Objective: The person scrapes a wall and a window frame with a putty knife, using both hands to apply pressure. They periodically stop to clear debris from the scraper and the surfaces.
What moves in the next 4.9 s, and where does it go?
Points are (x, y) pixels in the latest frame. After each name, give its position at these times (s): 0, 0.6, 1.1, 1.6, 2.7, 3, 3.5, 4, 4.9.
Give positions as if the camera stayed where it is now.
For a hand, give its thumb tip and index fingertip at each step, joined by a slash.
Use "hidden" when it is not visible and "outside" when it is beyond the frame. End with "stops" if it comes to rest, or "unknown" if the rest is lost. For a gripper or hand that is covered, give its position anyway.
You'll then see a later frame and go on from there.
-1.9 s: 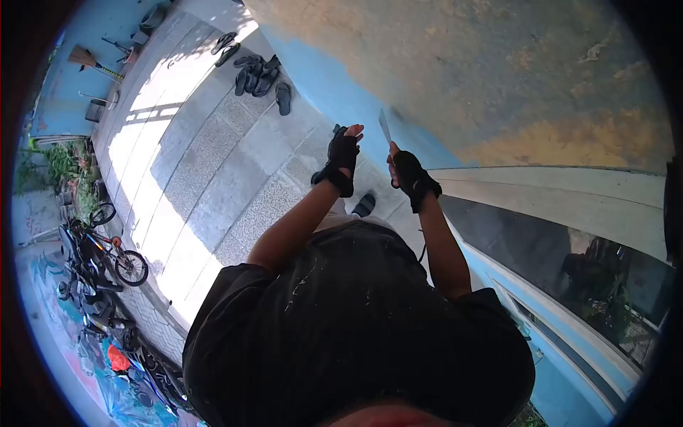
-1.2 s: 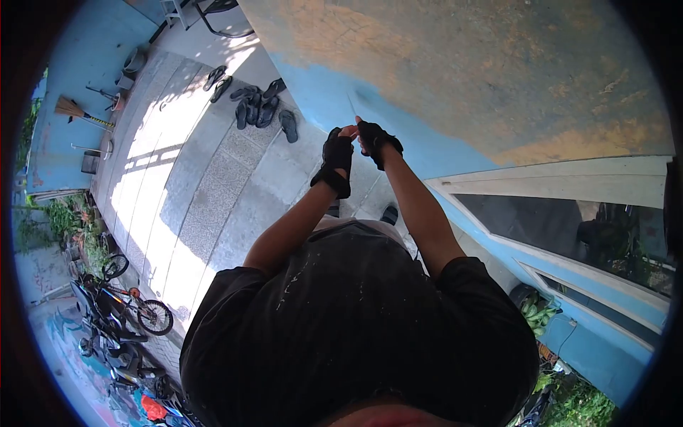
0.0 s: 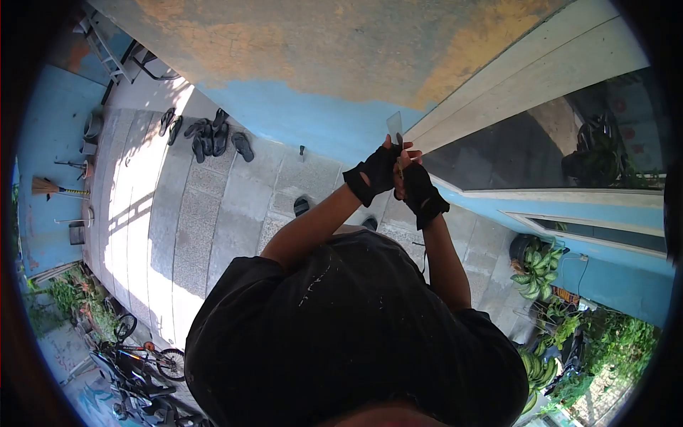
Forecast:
metal putty knife: (398, 139) (385, 114) (385, 112) (383, 113) (388, 114) (401, 116) (387, 116) (395, 120) (376, 115)
left hand: (384, 134)/(411, 143) (374, 104)/(396, 116) (375, 105)/(390, 121) (369, 104)/(383, 124) (377, 104)/(392, 123) (389, 106)/(404, 127) (376, 108)/(390, 128) (386, 110)/(399, 132) (368, 108)/(384, 125)
right hand: (407, 152)/(398, 171) (393, 121)/(393, 142) (394, 125)/(391, 145) (389, 130)/(390, 147) (392, 133)/(395, 149) (408, 131)/(407, 155) (390, 133)/(392, 153) (400, 139)/(399, 158) (389, 126)/(388, 144)

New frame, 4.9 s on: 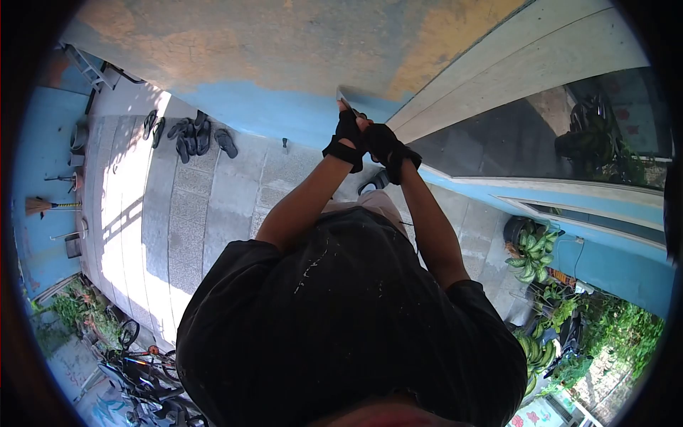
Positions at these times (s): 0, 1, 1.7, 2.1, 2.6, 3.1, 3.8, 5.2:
metal putty knife: (350, 108) (315, 115) (360, 104) (360, 107) (356, 109) (372, 107) (356, 112) (367, 114)
left hand: (341, 101)/(359, 118) (318, 126)/(328, 118) (344, 98)/(365, 114) (343, 96)/(358, 117) (342, 96)/(355, 118) (354, 98)/(372, 116) (339, 101)/(355, 123) (352, 103)/(367, 126)
right hand: (363, 120)/(363, 139) (315, 117)/(321, 131) (368, 125)/(372, 140) (363, 126)/(368, 137) (364, 128)/(367, 145) (378, 131)/(379, 143) (361, 129)/(363, 141) (371, 134)/(371, 146)

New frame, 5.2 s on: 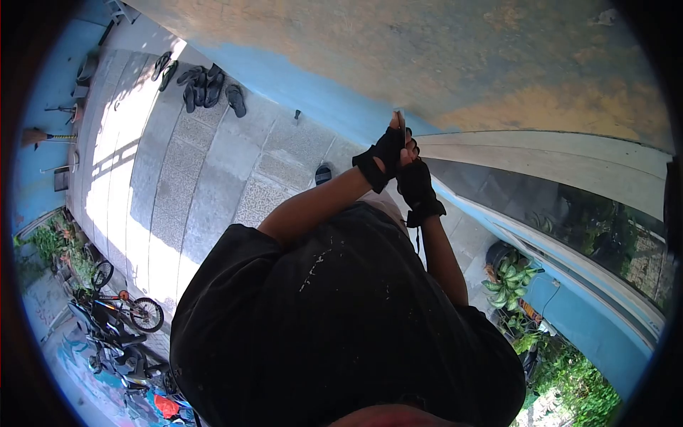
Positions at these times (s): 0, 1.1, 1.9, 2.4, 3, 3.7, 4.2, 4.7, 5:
metal putty knife: (403, 128) (385, 118) (365, 103) (363, 105) (359, 105) (350, 98) (335, 92) (297, 93) (337, 121)
left hand: (392, 112)/(401, 142) (374, 102)/(383, 131) (357, 92)/(371, 118) (352, 91)/(362, 119) (352, 91)/(360, 119) (342, 85)/(352, 112) (327, 82)/(342, 104) (315, 117)/(327, 111) (312, 122)/(329, 119)
right hand: (402, 152)/(397, 161) (387, 139)/(382, 150) (371, 131)/(374, 133) (362, 128)/(364, 135) (357, 130)/(361, 137) (354, 122)/(355, 130) (343, 112)/(342, 126) (296, 100)/(309, 117) (342, 131)/(344, 149)

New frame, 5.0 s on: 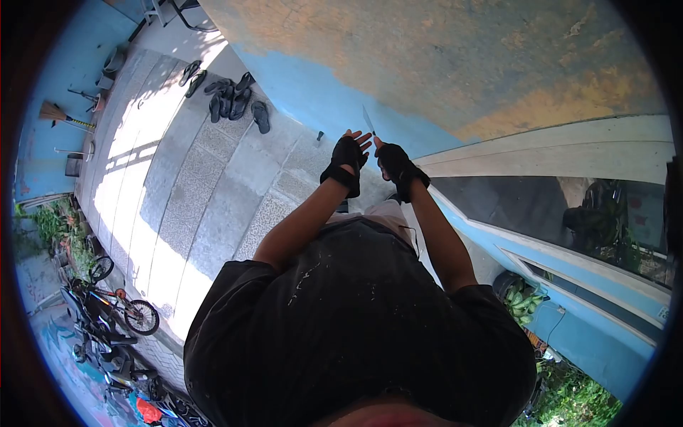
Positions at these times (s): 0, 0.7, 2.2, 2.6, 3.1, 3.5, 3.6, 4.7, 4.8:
metal putty knife: (372, 130) (407, 183) (364, 148) (395, 131) (398, 129) (399, 124) (400, 124) (407, 118) (404, 117)
left hand: (347, 131)/(361, 131) (373, 168)/(381, 169) (351, 145)/(356, 149) (385, 120)/(405, 140) (382, 112)/(400, 120) (354, 112)/(363, 113) (353, 113)/(359, 114) (395, 109)/(418, 124) (391, 109)/(413, 124)
right hand: (376, 139)/(376, 157) (405, 191)/(401, 204) (351, 161)/(358, 151) (386, 153)/(388, 144) (400, 137)/(398, 139) (406, 131)/(400, 135) stops

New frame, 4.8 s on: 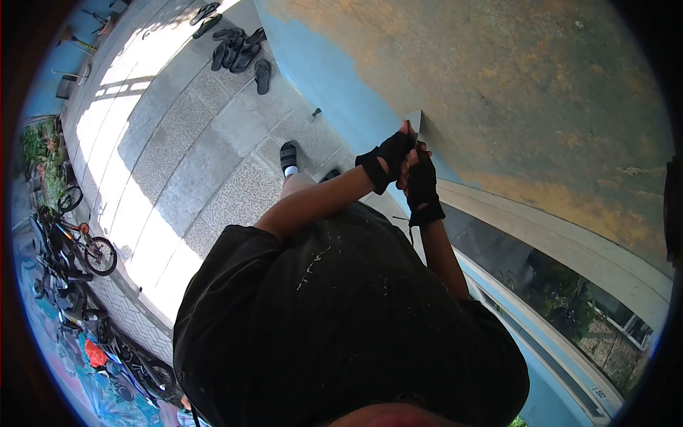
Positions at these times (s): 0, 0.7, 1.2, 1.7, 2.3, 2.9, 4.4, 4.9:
metal putty knife: (414, 137) (402, 127) (407, 133) (399, 129) (396, 124) stops
left hand: (403, 122)/(420, 144) (394, 114)/(400, 139) (399, 118)/(405, 139) (391, 111)/(395, 134) (391, 110)/(395, 133) (391, 108)/(397, 131) (386, 103)/(390, 127) (382, 102)/(394, 122)
right hand: (414, 149)/(405, 150) (398, 145)/(395, 153) (406, 146)/(397, 152) (396, 143)/(389, 143) (397, 142)/(392, 141) (398, 140)/(393, 140) (392, 135)/(390, 133) (392, 134)/(390, 131)

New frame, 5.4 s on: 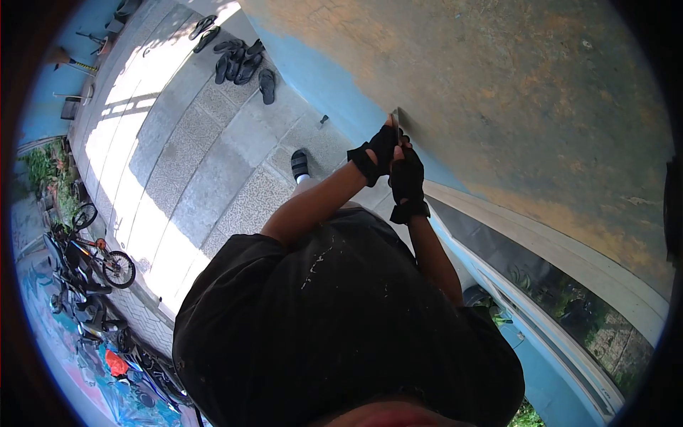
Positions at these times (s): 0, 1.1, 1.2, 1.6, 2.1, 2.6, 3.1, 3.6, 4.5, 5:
metal putty knife: (398, 131) (404, 134) (395, 127) (397, 131) (391, 124) (391, 128) (396, 128) (384, 118) (366, 101) (378, 146)
left hand: (389, 113)/(396, 138) (393, 116)/(399, 142) (389, 110)/(396, 135) (392, 116)/(397, 140) (382, 110)/(397, 131) (383, 109)/(389, 134) (382, 108)/(388, 134) (371, 101)/(390, 119) (359, 85)/(372, 106) (317, 99)/(332, 109)
right hand: (396, 146)/(394, 143) (402, 150)/(398, 150) (398, 145)/(395, 145) (397, 149)/(396, 144) (395, 144)/(394, 139) (392, 143)/(390, 140) (392, 143)/(390, 137) (383, 132)/(381, 128) (366, 115)/(366, 111) (378, 152)/(375, 156)

